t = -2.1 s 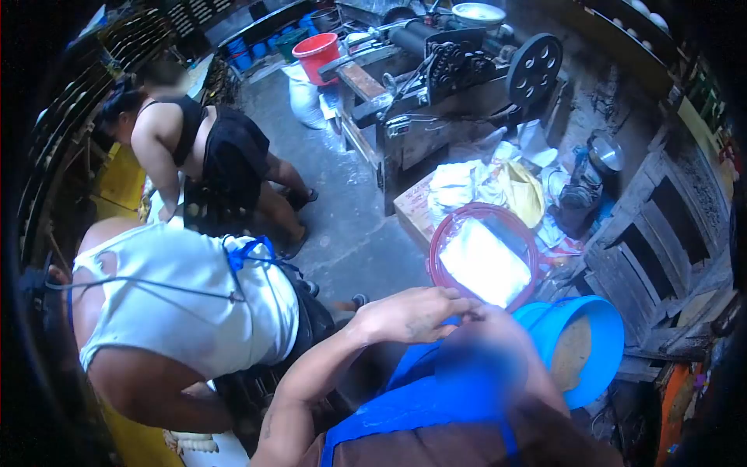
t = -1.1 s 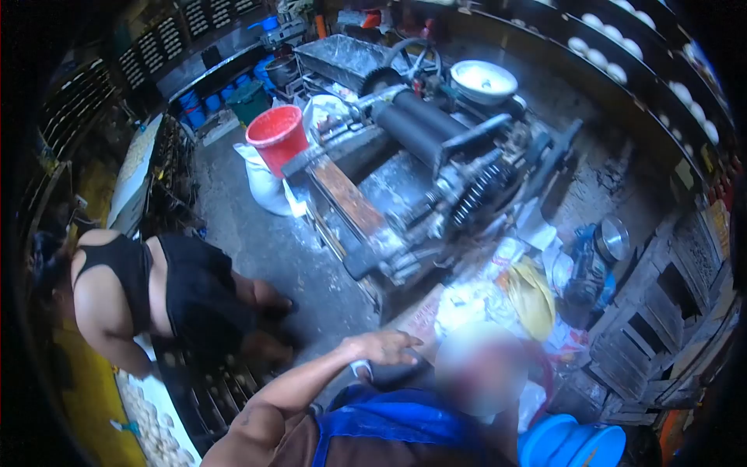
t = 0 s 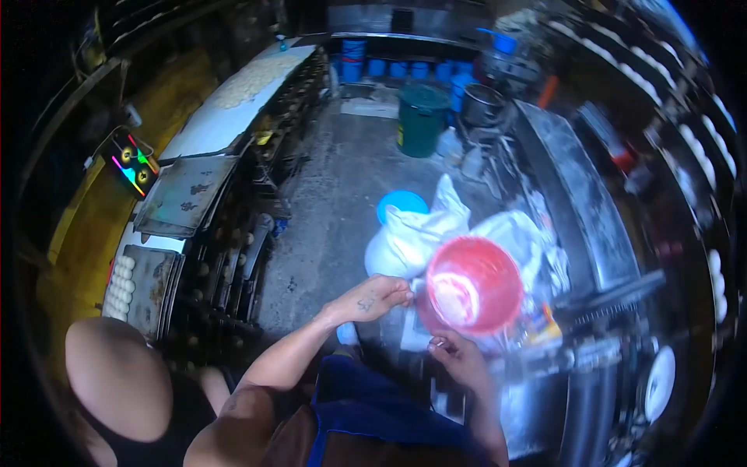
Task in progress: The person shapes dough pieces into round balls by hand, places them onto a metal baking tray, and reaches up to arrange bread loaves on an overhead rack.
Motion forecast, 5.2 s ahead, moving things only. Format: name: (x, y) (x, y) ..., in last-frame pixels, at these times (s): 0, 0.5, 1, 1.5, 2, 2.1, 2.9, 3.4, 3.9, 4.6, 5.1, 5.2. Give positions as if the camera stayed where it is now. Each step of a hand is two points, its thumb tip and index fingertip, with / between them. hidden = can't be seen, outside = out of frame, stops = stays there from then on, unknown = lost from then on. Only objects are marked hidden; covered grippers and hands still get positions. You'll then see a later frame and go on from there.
left hand: (410, 299)/(403, 306) (347, 149)/(347, 153) (347, 80)/(342, 79) (295, 68)/(294, 69) (278, 67)/(276, 66) (278, 67)/(277, 66) (292, 50)/(288, 49) (307, 43)/(304, 45) (299, 56)/(298, 57) (299, 56)/(296, 57) stops
right hand: (436, 350)/(435, 337) (377, 177)/(378, 175) (344, 83)/(335, 83) (348, 61)/(345, 65) (352, 54)/(353, 55) (351, 49)/(351, 50) (312, 51)/(308, 50) (310, 42)/(304, 44) (298, 53)/(296, 54) (291, 57)/(289, 58) stops

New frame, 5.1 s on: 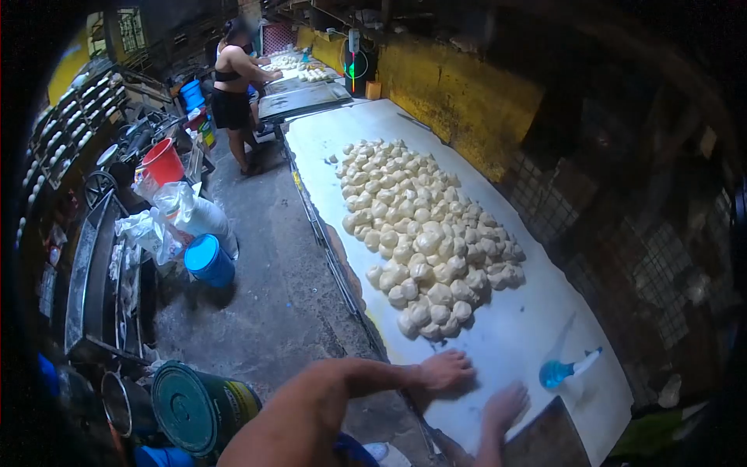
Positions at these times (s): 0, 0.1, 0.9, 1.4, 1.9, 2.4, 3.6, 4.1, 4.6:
left hand: (467, 376)/(471, 368) (469, 374)/(472, 366) (471, 374)/(474, 365) (474, 370)/(477, 362) (470, 380)/(469, 374) (469, 378)/(468, 372) (470, 376)/(477, 368) (453, 389)/(463, 379) (455, 382)/(462, 374)
right hand: (509, 382)/(514, 378) (504, 378)/(509, 373) (515, 378)/(521, 367) (512, 383)/(519, 370) (509, 385)/(517, 373) (506, 391)/(513, 378) (514, 381)/(522, 365) (504, 395)/(513, 382) (509, 388)/(519, 376)

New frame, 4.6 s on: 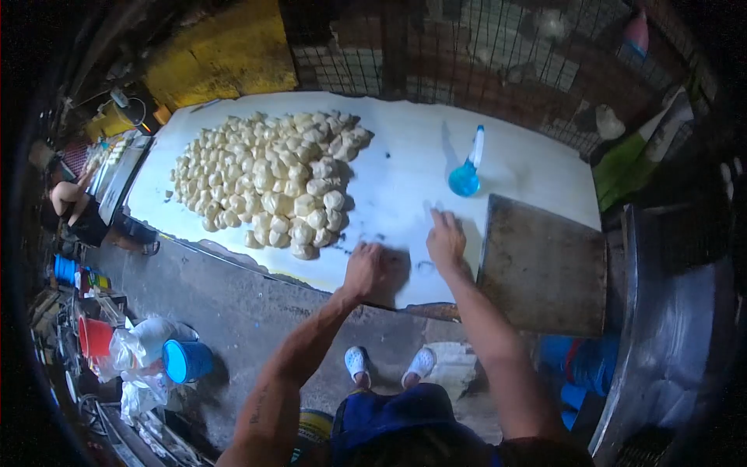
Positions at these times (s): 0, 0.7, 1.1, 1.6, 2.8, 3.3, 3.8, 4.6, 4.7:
left hand: (386, 259)/(384, 248) (385, 249)/(382, 235) (382, 235)/(381, 221) (387, 232)/(391, 216) (527, 238)/(528, 228) (338, 167)/(334, 163) (365, 136)/(366, 129) (384, 262)/(377, 258) (385, 258)/(379, 254)
right hand: (438, 223)/(435, 206) (439, 214)/(434, 198) (437, 208)/(432, 193) (429, 204)/(428, 191) (546, 246)/(556, 232) (480, 266)/(503, 240) (464, 263)/(485, 228) (424, 259)/(427, 251) (422, 253)/(425, 245)

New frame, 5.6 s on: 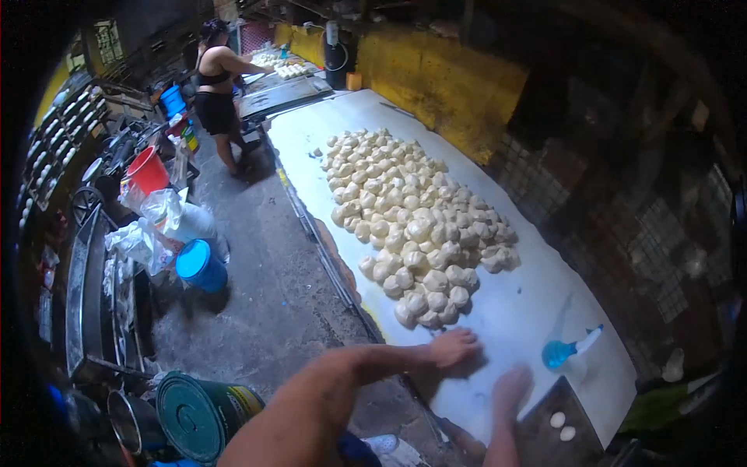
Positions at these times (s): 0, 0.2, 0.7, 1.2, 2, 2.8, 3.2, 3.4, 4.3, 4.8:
left hand: (474, 355)/(473, 348) (469, 366)/(467, 360) (461, 363)/(464, 354) (450, 365)/(453, 358) (463, 364)/(463, 357) (468, 348)/(469, 340) (469, 349)/(467, 342) (447, 368)/(448, 361) (450, 357)/(454, 351) (463, 354)/(472, 346)
right hand: (507, 368)/(513, 359) (496, 368)/(503, 361) (502, 364)/(508, 354) (492, 376)/(498, 360) (491, 367)/(498, 350) (506, 356)/(515, 339) (507, 356)/(514, 340) (493, 377)/(500, 361) (502, 367)/(508, 348) (512, 368)/(517, 355)

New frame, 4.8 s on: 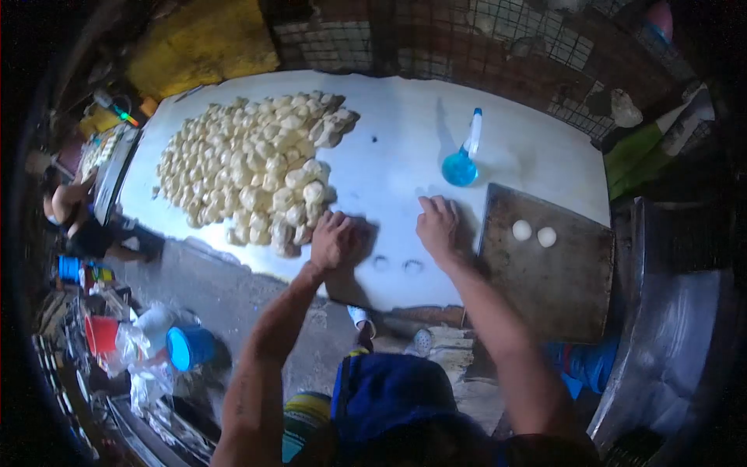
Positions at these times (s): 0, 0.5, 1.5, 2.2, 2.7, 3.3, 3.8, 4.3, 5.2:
left hand: (358, 230)/(357, 217) (378, 213)/(382, 199) (518, 260)/(523, 242) (525, 230)/(528, 207) (395, 193)/(392, 178) (318, 157)/(315, 149) (361, 219)/(358, 203) (351, 232)/(343, 226) (372, 219)/(365, 214)
right hand: (423, 206)/(416, 191) (428, 187)/(429, 174) (528, 266)/(542, 248) (544, 235)/(552, 226) (575, 251)/(581, 245) (507, 261)/(522, 255) (391, 220)/(398, 179) (411, 231)/(417, 224) (404, 202)/(405, 193)

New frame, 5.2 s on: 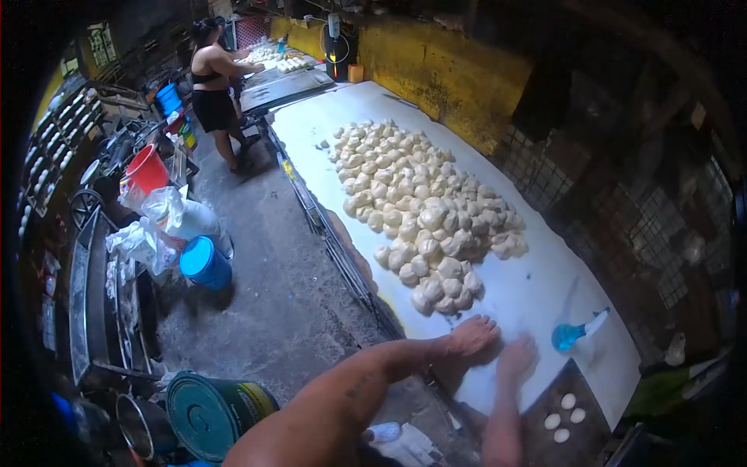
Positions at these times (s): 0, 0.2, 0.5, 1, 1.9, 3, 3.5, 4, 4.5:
left hand: (489, 347)/(487, 339) (471, 354)/(472, 345) (472, 360)/(475, 351) (463, 365)/(466, 355) (473, 367)/(474, 358) (483, 350)/(482, 343) (480, 353)/(477, 348) (485, 357)/(480, 351) (474, 367)/(475, 359)
right hand: (514, 350)/(519, 343) (508, 374)/(513, 366) (510, 368)/(516, 359) (500, 377)/(506, 369) (517, 376)/(522, 363) (521, 358)/(524, 346) (516, 360)/(519, 351) (519, 363)/(524, 352) (518, 371)/(524, 358)

